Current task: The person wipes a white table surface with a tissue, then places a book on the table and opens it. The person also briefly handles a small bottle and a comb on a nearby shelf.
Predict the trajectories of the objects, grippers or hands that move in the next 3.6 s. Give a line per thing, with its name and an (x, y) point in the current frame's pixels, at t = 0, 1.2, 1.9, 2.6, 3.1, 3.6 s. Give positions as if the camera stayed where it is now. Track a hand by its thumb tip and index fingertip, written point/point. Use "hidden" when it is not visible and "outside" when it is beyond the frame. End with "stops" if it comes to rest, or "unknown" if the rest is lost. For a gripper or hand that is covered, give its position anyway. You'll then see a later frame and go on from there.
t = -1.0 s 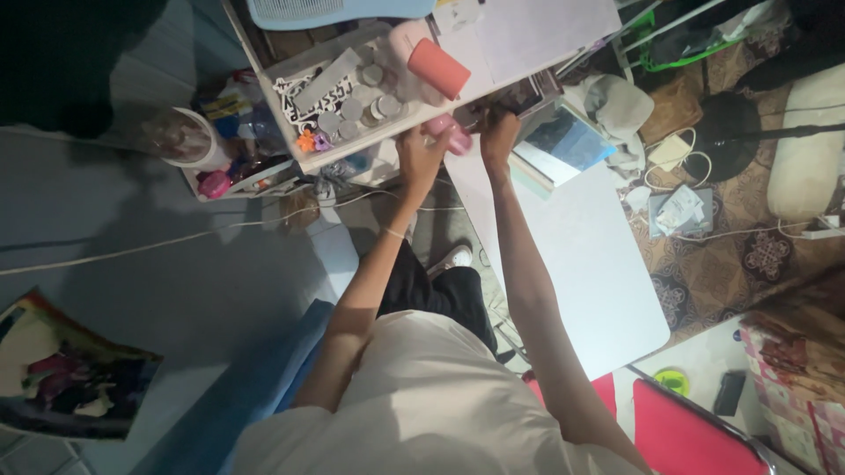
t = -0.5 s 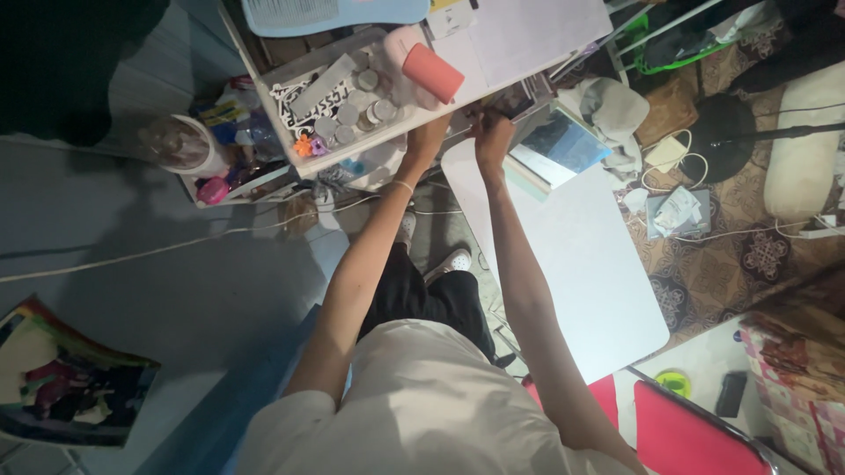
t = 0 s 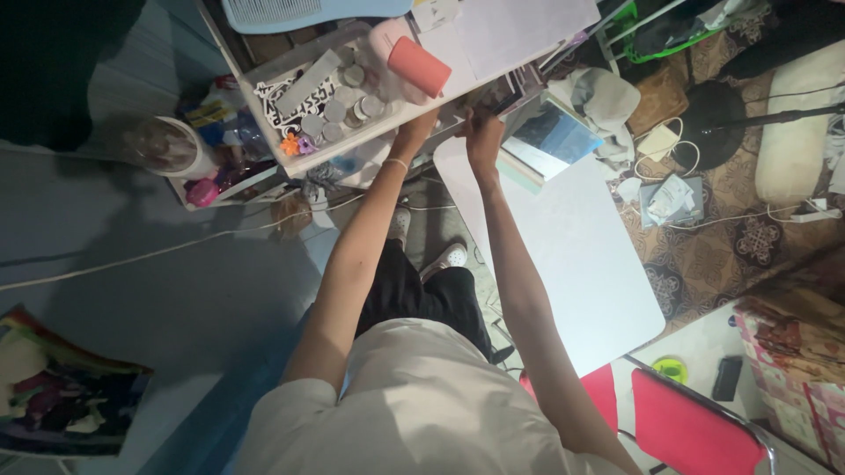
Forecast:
left hand: (432, 102)/(434, 93) (400, 157)/(397, 143) (407, 169)/(402, 142) (413, 181)/(406, 155) (397, 252)/(386, 232) (386, 319)/(370, 305)
right hand: (467, 108)/(465, 107) (442, 125)/(446, 110) (440, 133)/(450, 121) (396, 149)/(400, 127) (429, 225)/(433, 223) (425, 272)/(427, 267)

